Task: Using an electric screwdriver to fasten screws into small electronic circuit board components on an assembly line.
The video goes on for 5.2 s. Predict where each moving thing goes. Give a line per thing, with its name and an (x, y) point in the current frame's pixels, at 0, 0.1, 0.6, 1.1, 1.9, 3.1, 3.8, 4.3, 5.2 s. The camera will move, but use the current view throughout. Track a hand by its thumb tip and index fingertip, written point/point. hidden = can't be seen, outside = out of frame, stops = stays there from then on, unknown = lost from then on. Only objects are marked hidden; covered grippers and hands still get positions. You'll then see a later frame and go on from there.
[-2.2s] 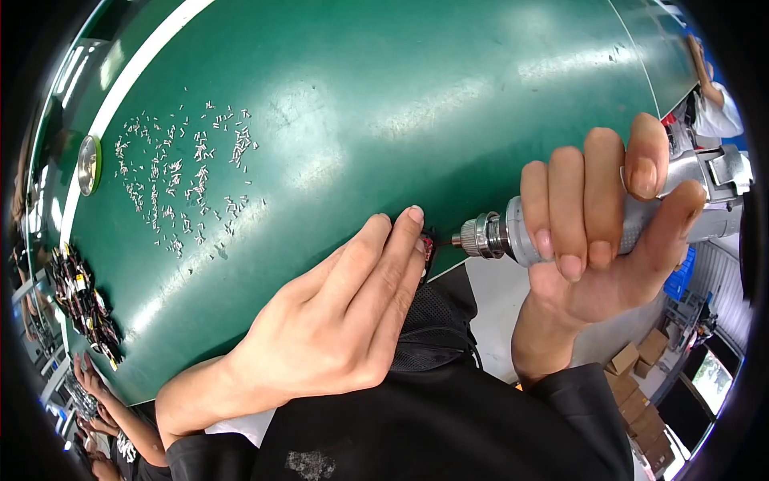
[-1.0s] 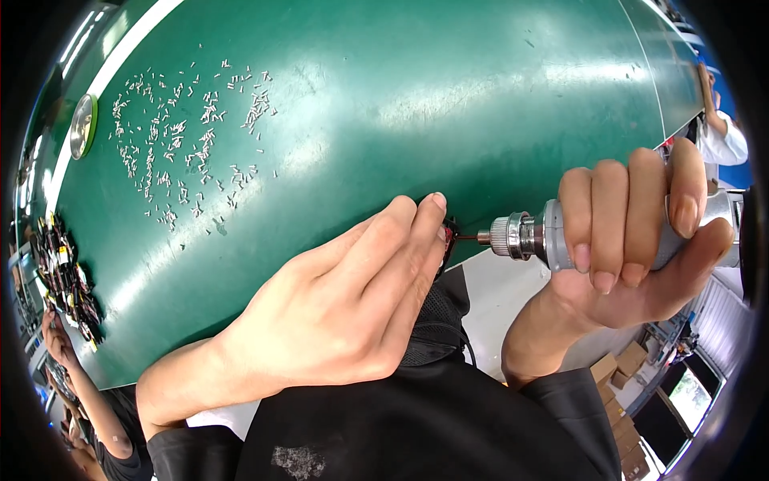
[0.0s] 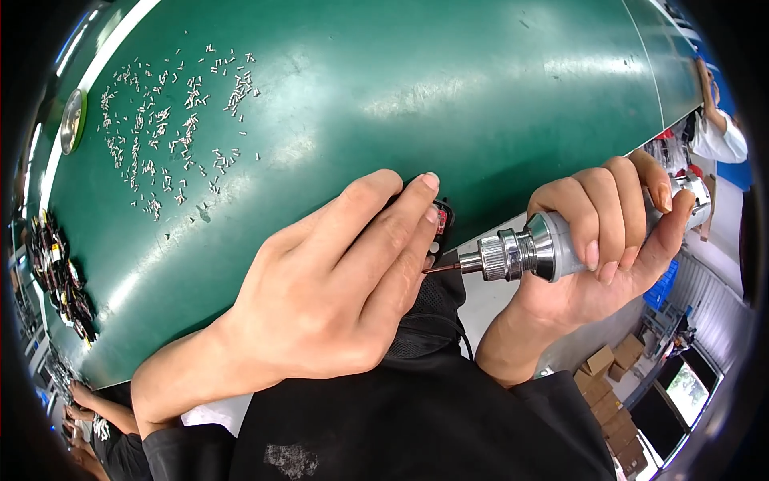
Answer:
silver electric screwdriver: (577, 238) (574, 240) (575, 242) (594, 236) (597, 206) (599, 199) (639, 238) (579, 160) (556, 169)
left hand: (381, 256)/(420, 210) (380, 258)/(420, 206) (380, 258)/(416, 207) (398, 282)/(411, 210) (405, 261)/(416, 206) (401, 260)/(413, 211) (390, 269)/(399, 228) (71, 281)/(49, 277) (106, 142)/(101, 133)
right hand: (690, 199)/(666, 203) (692, 200)/(664, 207) (698, 210)/(670, 216) (711, 211)/(682, 217) (707, 174)/(679, 179) unknown

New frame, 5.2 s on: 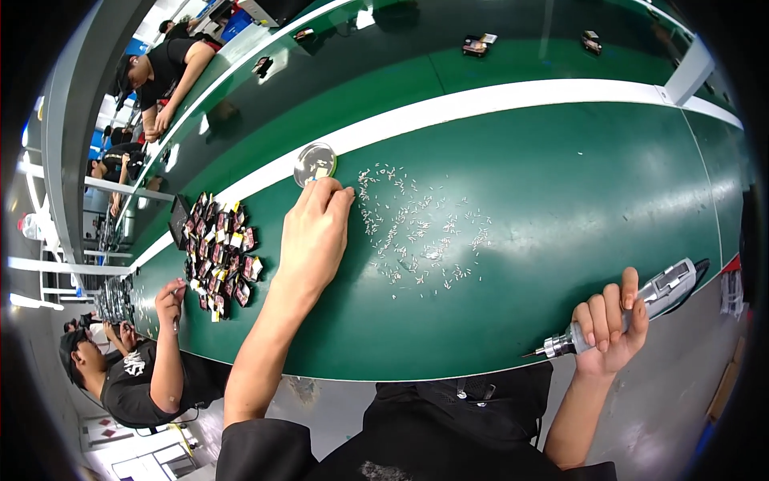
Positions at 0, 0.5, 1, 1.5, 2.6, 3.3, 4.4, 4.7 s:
silver electric screwdriver: (619, 313) (616, 317) (619, 317) (606, 356) (603, 344) (606, 319) (617, 323) (625, 351)
red circuit board in black housing: (477, 46) (477, 46) (477, 46) (477, 46) (477, 46) (477, 46) (423, 63) (581, 294)
tiny silver screw: hidden hidden (421, 278) (483, 366) (503, 359) (501, 348) hidden hidden
left hand: (350, 202)/(349, 193) (341, 192)/(341, 187) (408, 282)/(411, 276) (481, 363)/(485, 366) (500, 352)/(500, 346) (406, 87)/(385, 62) (404, 89)/(403, 61) (510, 300)/(549, 271)
right hand: (645, 297)/(630, 303) (646, 296)/(630, 303) (654, 290)/(641, 297) (687, 324)/(667, 331) (675, 315)/(655, 323) (629, 294)/(616, 302) (623, 302)/(610, 309) (625, 346)/(613, 349)

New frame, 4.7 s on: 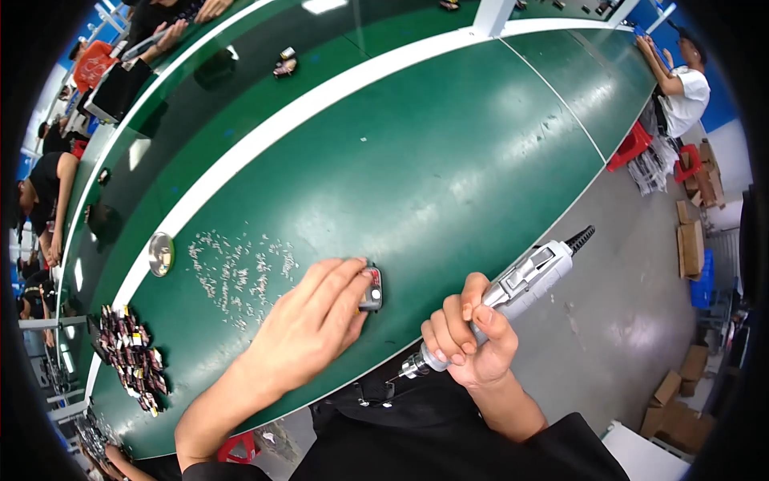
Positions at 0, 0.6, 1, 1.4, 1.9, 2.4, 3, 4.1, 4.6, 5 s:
silver electric screwdriver: (487, 310) (458, 335) (460, 331) (472, 327) (494, 277) (457, 286) (462, 315) (448, 288) (443, 293) (430, 322)
red circuit board in black housing: (371, 287) (398, 307) (407, 317) (409, 322) (416, 325) (419, 325) hidden hidden hidden hidden
left hand: (347, 309)/(362, 270) (385, 315)/(390, 297) (388, 337)/(387, 315) (390, 340)/(386, 319) (385, 341)/(392, 317) (387, 343)/(391, 322) (385, 364)/(387, 332) (195, 273)/(190, 267) (251, 340)/(251, 346) (324, 368)/(345, 373)
right hand: (482, 306)/(472, 314) (431, 347)/(431, 349) (428, 342)/(428, 347) (469, 336)/(465, 334) (566, 228)/(517, 249) (507, 264)/(476, 273) (482, 370)/(474, 339) (464, 268)/(457, 276) (464, 261)/(452, 277) (491, 260)/(464, 283)

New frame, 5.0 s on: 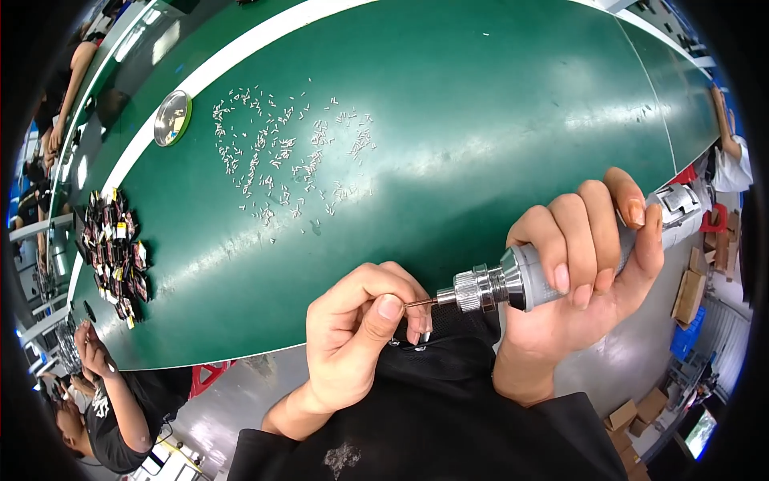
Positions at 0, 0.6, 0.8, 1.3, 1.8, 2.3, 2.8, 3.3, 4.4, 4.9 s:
silver electric screwdriver: (571, 260) (570, 265) (565, 254) (552, 233) (559, 217) (575, 262) (566, 285) (546, 286) (618, 225) (633, 227)
red circuit board in black housing: outside outside outside outside (210, 13) (462, 121) (501, 212) (508, 244) (498, 254) (499, 249)
tiny silver screw: (405, 305) (425, 299) (431, 290) (420, 279) (419, 273) (449, 319) (453, 348) hidden hidden hidden
left hand: (389, 296)/(411, 306) (417, 291)/(413, 304) (420, 285)/(419, 289) (190, 65)/(186, 53) (214, 25)/(205, 10) (396, 162)/(454, 119) (447, 228)/(475, 194) (456, 271)/(475, 240) (447, 281)/(475, 244) (448, 277)/(469, 240)
right hand: (660, 209)/(636, 223) (653, 223)/(628, 236) (642, 204)/(620, 217) (585, 195)/(571, 207) (574, 198)/(556, 206) (580, 246)/(565, 253) (568, 278)/(550, 287) (516, 284)/(511, 290) (699, 217)/(650, 211) (645, 241)/(620, 225)

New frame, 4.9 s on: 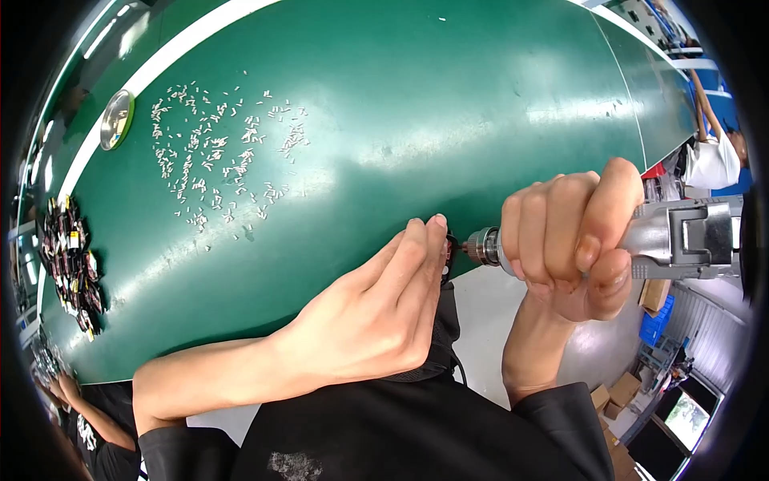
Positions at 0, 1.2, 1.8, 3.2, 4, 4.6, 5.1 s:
silver electric screwdriver: (601, 243) (508, 235) (511, 231) (533, 285) (531, 258) (522, 229) (524, 225)
tiny silver screw: hidden hidden hidden (352, 330) (377, 299) (375, 286) (377, 290)
left hand: (394, 285)/(415, 247) (162, 175)/(151, 151) (148, 167)/(141, 168) (330, 318)/(353, 333) (362, 289)/(371, 290) (174, 27)/(176, 8) outside
right hand: (616, 262)/(585, 239) (539, 218)/(516, 223) (538, 218)/(513, 227) (650, 236)/(620, 253) (631, 207)/(604, 224) (556, 193)/(539, 204) (548, 194)/(529, 204)

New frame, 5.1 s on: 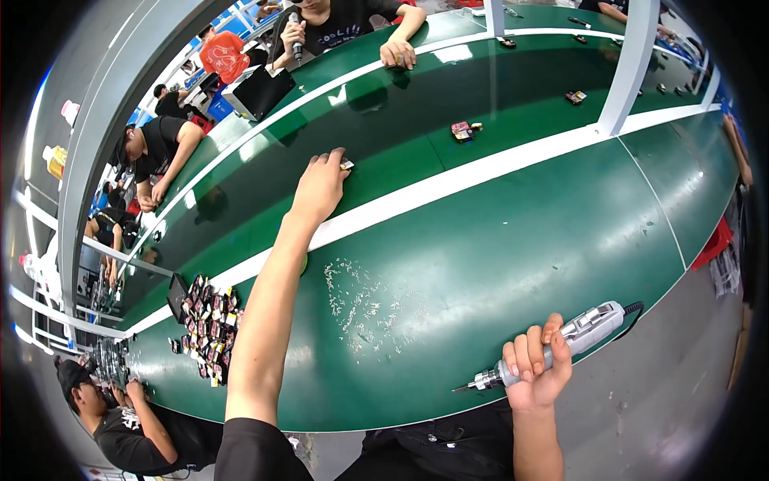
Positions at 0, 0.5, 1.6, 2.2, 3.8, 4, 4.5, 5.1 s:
silver electric screwdriver: (547, 352) (556, 378) (531, 397) (576, 369) (571, 364) (545, 352) (535, 364) (533, 361)
red circuit board in black housing: (345, 165) (483, 339) (500, 373) (497, 378) (335, 351) (175, 350) hidden hidden
tiny silver screw: (454, 390) (466, 416) hidden (505, 377) hidden hidden hidden hidden
left hand: (346, 173)/(344, 153) (457, 357)/(492, 339) (476, 385)/(492, 365) (464, 399)/(490, 371) (357, 380)/(358, 352) (209, 340)/(200, 324) (317, 294)/(314, 275) (321, 268)/(321, 260)
right hand: (562, 330)/(552, 339) (576, 356)/(562, 368) (515, 394)/(510, 400) (628, 347)/(603, 357) (599, 369)/(595, 358) (560, 339)/(558, 342) (548, 346)/(540, 352) (543, 352)/(534, 358)

